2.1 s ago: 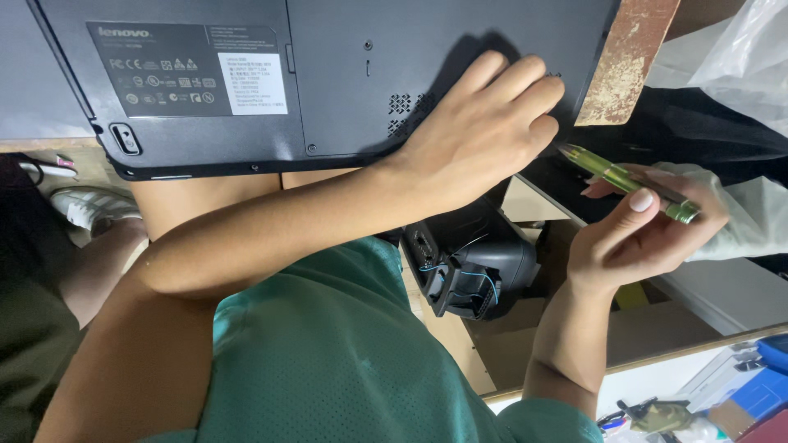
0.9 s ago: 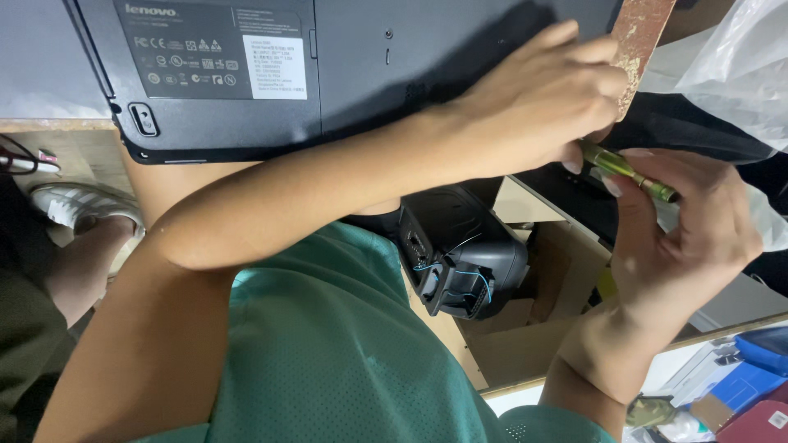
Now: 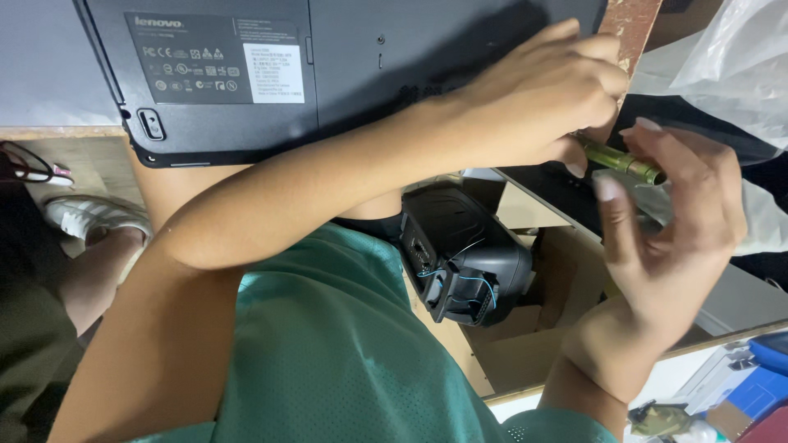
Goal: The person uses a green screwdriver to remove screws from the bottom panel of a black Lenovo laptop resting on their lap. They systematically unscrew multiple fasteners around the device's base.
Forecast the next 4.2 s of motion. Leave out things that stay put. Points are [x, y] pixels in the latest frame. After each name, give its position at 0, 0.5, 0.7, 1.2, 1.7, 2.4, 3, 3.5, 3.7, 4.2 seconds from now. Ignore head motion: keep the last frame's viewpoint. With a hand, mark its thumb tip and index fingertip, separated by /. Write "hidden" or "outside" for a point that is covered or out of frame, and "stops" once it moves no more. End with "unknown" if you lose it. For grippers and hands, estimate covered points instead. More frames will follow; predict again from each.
green screwdriver: [616, 159] [623, 157] [627, 166] [580, 162] [611, 163] [596, 173] [601, 177] [610, 161] [603, 148] [627, 156]
left hand: [576, 173]/[582, 134] [594, 166]/[591, 134] [591, 162]/[593, 138] [562, 193]/[567, 205] [582, 146]/[585, 170] [570, 149]/[597, 152] [574, 154]/[588, 167] [578, 165]/[586, 177] [570, 133]/[590, 162] [583, 138]/[593, 166]
right hand: [616, 172]/[644, 135] [628, 156]/[641, 136] [622, 172]/[657, 163] [607, 203]/[594, 193] [612, 170]/[643, 171] [594, 181]/[628, 184] [602, 188]/[622, 163] [620, 170]/[637, 166] [623, 171]/[626, 161] [631, 160]/[659, 162]

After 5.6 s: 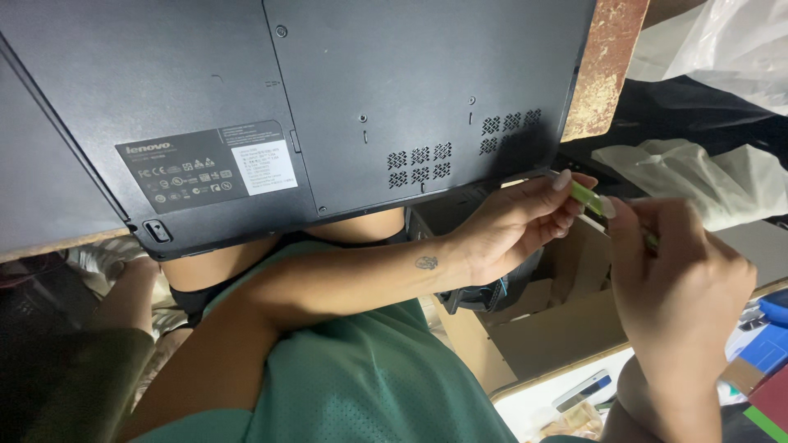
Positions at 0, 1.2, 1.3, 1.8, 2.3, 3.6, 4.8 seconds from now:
green screwdriver: [596, 204] [589, 196] [589, 198] [604, 197] [592, 196] [606, 205] [613, 216]
left hand: [565, 181]/[593, 187] [548, 182]/[563, 199] [546, 182]/[562, 201] [547, 171]/[572, 182] [544, 201]/[572, 205] [578, 208]/[563, 185] [575, 213]/[579, 188]
right hand: [618, 204]/[639, 220] [613, 203]/[620, 206] [619, 213]/[605, 215] [623, 218]/[654, 240] [638, 211]/[615, 216] [608, 210]/[616, 193] [622, 242]/[637, 210]

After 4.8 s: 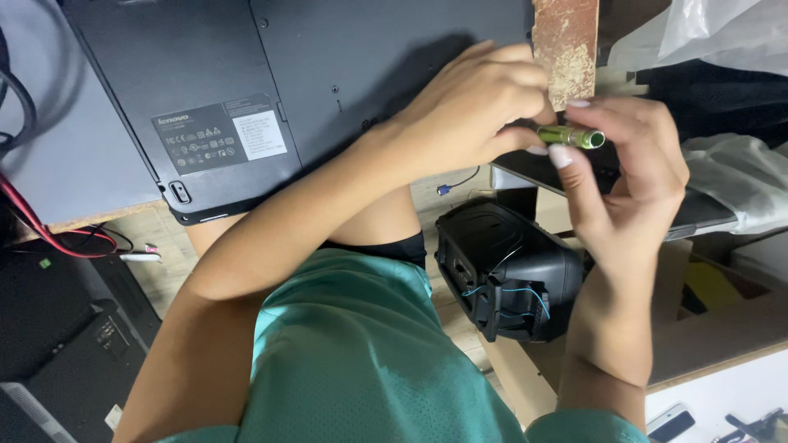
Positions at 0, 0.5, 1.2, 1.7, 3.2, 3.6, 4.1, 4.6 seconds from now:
green screwdriver: [568, 137] [566, 140] [568, 137] [658, 156] [594, 138] [588, 142] [576, 146] [573, 137]
left hand: [544, 153]/[543, 127] [538, 149]/[545, 126] [505, 130]/[504, 113] [490, 117]/[497, 127] [503, 137]/[501, 123] [510, 129]/[506, 115] [503, 133]/[506, 116] [517, 134]/[513, 114]
right hand: [562, 144]/[574, 113] [577, 143]/[570, 124] [591, 138]/[587, 129] [709, 175]/[735, 152] [623, 139]/[657, 131] [566, 132]/[578, 126] [543, 127]/[565, 124] [546, 124]/[546, 109]

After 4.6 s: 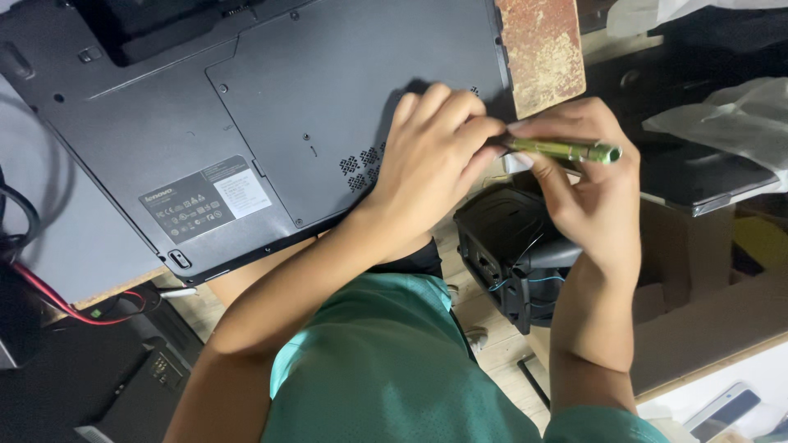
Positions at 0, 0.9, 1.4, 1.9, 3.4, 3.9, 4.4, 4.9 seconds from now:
green screwdriver: [557, 149] [571, 133] hidden hidden hidden hidden hidden hidden
left hand: [500, 149]/[492, 130] [579, 145]/[597, 124] [588, 147]/[620, 159] [629, 143]/[566, 172] [589, 164]/[582, 181] [572, 162]/[561, 184] [569, 116]/[571, 155] [638, 204]/[541, 163]
right hand: [523, 144]/[520, 128] [528, 142]/[534, 120] [514, 146]/[524, 143] [532, 147]/[531, 172] [515, 144]/[521, 168] [521, 152]/[531, 174] [515, 161]/[527, 183] [526, 159]/[525, 165]

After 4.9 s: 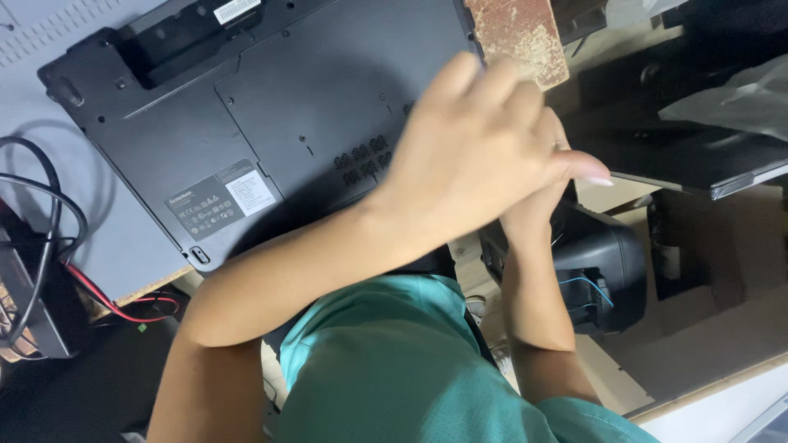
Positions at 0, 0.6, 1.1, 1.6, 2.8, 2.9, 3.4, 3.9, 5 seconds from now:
green screwdriver: hidden [554, 149] [538, 149] [554, 149] [548, 156] [530, 159] [584, 138] [588, 107] [553, 115]
left hand: [604, 166]/[506, 135] [475, 135]/[478, 129] [474, 135]/[477, 128] [487, 121]/[479, 125] [481, 133]/[476, 126] [482, 134]/[474, 127] [473, 120]/[466, 128] [452, 135]/[465, 137] [461, 135]/[458, 117]
right hand: [504, 140]/[507, 147] [525, 133]/[528, 132] [513, 133]/[510, 131] [539, 134]/[534, 132] [525, 134]/[522, 140] [514, 134]/[514, 139] [578, 112]/[572, 119] [575, 80]/[567, 83] [514, 113]/[512, 111]

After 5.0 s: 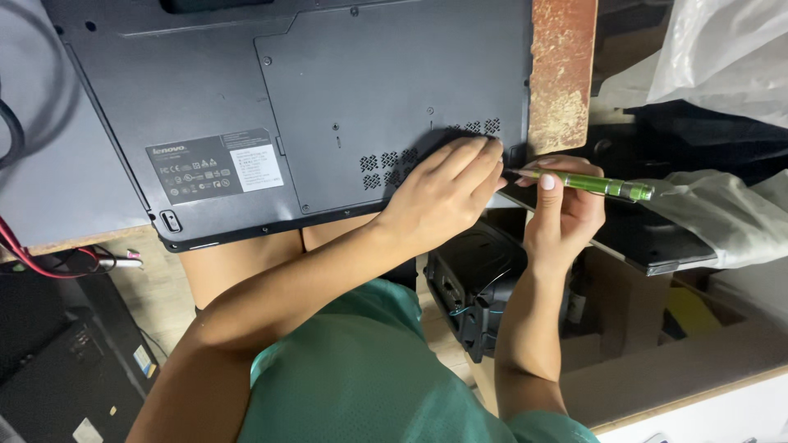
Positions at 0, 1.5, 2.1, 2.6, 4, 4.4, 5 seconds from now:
left hand: [502, 176]/[502, 158] [572, 174]/[594, 187] [594, 199]/[615, 185] [611, 204]/[587, 181] [601, 203]/[566, 172] [604, 219]/[590, 194] [605, 221]/[583, 196]
right hand: [551, 170]/[546, 166] [546, 185]/[550, 172] [547, 180]/[549, 167] [533, 173]/[558, 159] [534, 171]/[563, 179] [561, 195]/[567, 197] [549, 181]/[563, 183]

